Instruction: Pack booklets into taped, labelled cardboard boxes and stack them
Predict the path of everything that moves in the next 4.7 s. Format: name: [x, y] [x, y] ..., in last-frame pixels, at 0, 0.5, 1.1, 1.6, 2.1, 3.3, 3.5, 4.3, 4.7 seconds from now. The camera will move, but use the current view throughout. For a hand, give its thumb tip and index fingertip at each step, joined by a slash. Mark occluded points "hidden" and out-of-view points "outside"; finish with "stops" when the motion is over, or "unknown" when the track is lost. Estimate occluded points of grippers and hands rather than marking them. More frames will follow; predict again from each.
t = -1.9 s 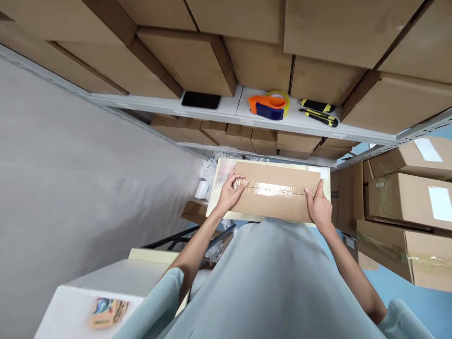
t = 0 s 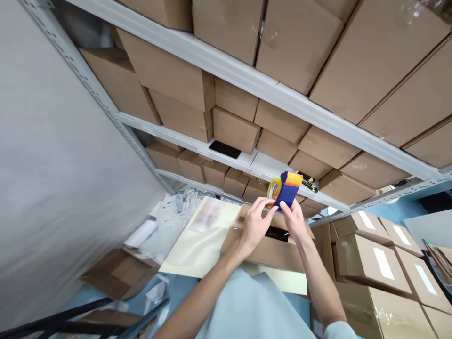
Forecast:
orange and blue tape dispenser: [285, 189] [288, 214] [289, 227] [282, 255] hidden [280, 236] [277, 235] stops
left hand: [275, 206]/[276, 203] [272, 222]/[273, 206] [274, 227]/[274, 228] [236, 230]/[237, 235] [232, 223]/[231, 229] [232, 220]/[229, 227] [230, 222]/[225, 229] [251, 222]/[247, 214] [253, 221]/[251, 214]
right hand: [281, 201]/[277, 193] [279, 227]/[277, 218] [288, 244]/[286, 245] [282, 269]/[290, 269] unknown

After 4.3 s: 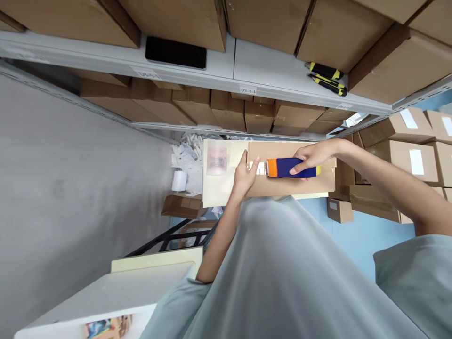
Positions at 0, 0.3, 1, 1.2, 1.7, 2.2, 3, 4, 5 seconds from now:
long brown cardboard box: [290, 173] [293, 174] [293, 175] [292, 174] [292, 167] [289, 167] [310, 167] [293, 175] [286, 175]
orange and blue tape dispenser: [292, 168] [297, 166] [297, 164] [303, 163] [389, 165] [377, 167] [365, 169] [365, 174] [343, 172]
left hand: [260, 156]/[251, 147] [261, 155]/[256, 146] [280, 181]/[273, 145] [278, 180]/[274, 146] [279, 178]/[273, 144] [277, 176]/[270, 144] [341, 179]/[342, 160] [327, 181]/[331, 168] [331, 180]/[332, 170]
right hand: [289, 180]/[305, 180] [292, 179]/[307, 176] [292, 174]/[306, 174] [299, 175]/[313, 174] [394, 170]/[416, 169] unknown

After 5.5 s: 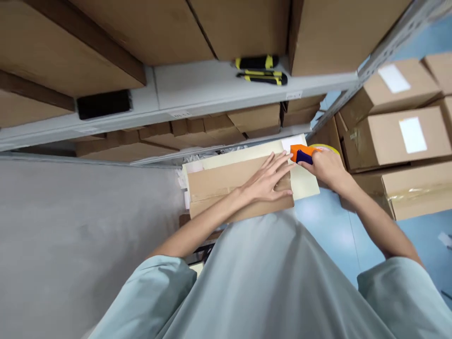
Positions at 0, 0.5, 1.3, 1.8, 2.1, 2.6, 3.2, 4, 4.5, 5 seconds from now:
long brown cardboard box: [240, 191] [223, 203] [223, 203] [235, 192] [232, 192] [232, 192] [234, 193] [239, 189] [235, 196] [238, 176]
orange and blue tape dispenser: [311, 155] [205, 82] [187, 79] stops
left hand: [293, 194]/[299, 165] [214, 123]/[190, 85] [176, 198]/[173, 181] [204, 203]/[192, 184] [195, 198]/[196, 185] [188, 194]/[200, 187] [206, 190]/[187, 171] [180, 173]/[182, 163] [169, 187]/[202, 182] [190, 195]/[203, 186]
right hand: [299, 162]/[312, 159] [206, 103]/[210, 90] [270, 158]/[277, 132] [277, 178]/[289, 157] [279, 175]/[289, 157] [284, 172]/[286, 162] [275, 174]/[293, 152] [282, 158]/[281, 154] [286, 169]/[275, 171] [288, 174]/[282, 168]

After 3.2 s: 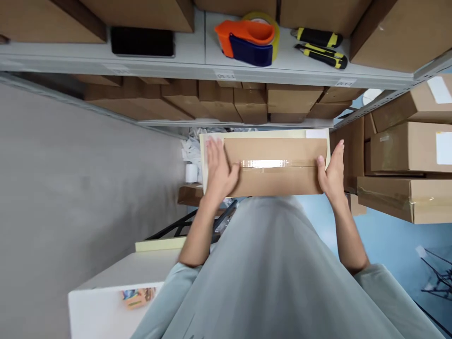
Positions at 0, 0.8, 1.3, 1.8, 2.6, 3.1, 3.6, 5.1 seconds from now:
long brown cardboard box: [274, 167] [274, 165] [269, 171] [272, 153] [271, 164] [279, 151] [282, 153] [284, 159]
left hand: [244, 159]/[224, 137] [220, 136]/[216, 128] [206, 149]/[232, 153] [224, 162]/[232, 157] [226, 145]/[237, 150] unknown
right hand: [315, 157]/[334, 139] [323, 143]/[314, 141] [329, 153]/[310, 155] [323, 160]/[312, 155] [313, 148]/[303, 149] [341, 164]/[322, 158] [334, 159]/[321, 159] [216, 151]/[218, 151]

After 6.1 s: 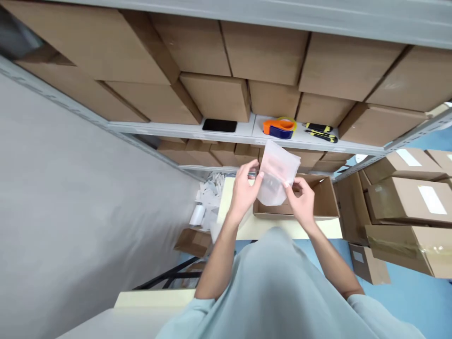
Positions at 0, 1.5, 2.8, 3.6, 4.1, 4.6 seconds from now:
long brown cardboard box: [311, 200] [311, 200] [289, 202] [283, 203] stops
pink booklet in translucent sleeve: [277, 172] [291, 201] [279, 199] [279, 199] [279, 199] hidden
left hand: [261, 173]/[257, 160] [282, 196]/[286, 196] [266, 220]/[266, 206] [270, 215]/[269, 205] [268, 195]/[250, 185] [253, 200]/[254, 201]
right hand: [285, 183]/[285, 186] [310, 196]/[303, 193] [327, 212]/[323, 204] [301, 212]/[301, 219] [302, 198]/[303, 194] [316, 197]/[319, 187]

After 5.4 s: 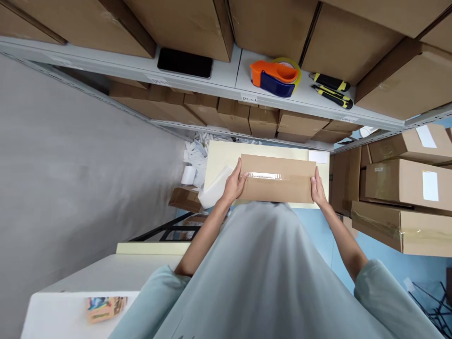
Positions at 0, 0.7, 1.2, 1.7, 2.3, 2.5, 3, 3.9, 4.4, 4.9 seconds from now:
long brown cardboard box: [277, 179] [277, 181] [268, 194] stops
orange and blue tape dispenser: [275, 77] [275, 77] [275, 77] [269, 75] [275, 125] [277, 138] [268, 165] [280, 178] [270, 186] [267, 185]
left hand: [248, 173]/[242, 158] [247, 172]/[242, 156] [268, 131]/[266, 107] [268, 104]/[267, 77] [260, 153]/[260, 146] [260, 168]/[261, 162] [227, 206]/[220, 190] [206, 256]/[210, 251] [176, 239]/[181, 236] [180, 245]/[197, 246]
right hand: [313, 178]/[316, 167] [310, 179]/[317, 169] [304, 140]/[309, 120] [273, 87]/[277, 76] [266, 142]/[267, 130] [264, 162]/[267, 145] [253, 192]/[255, 181] [275, 197]/[267, 199] [268, 204]/[257, 209] [262, 203]/[258, 207]

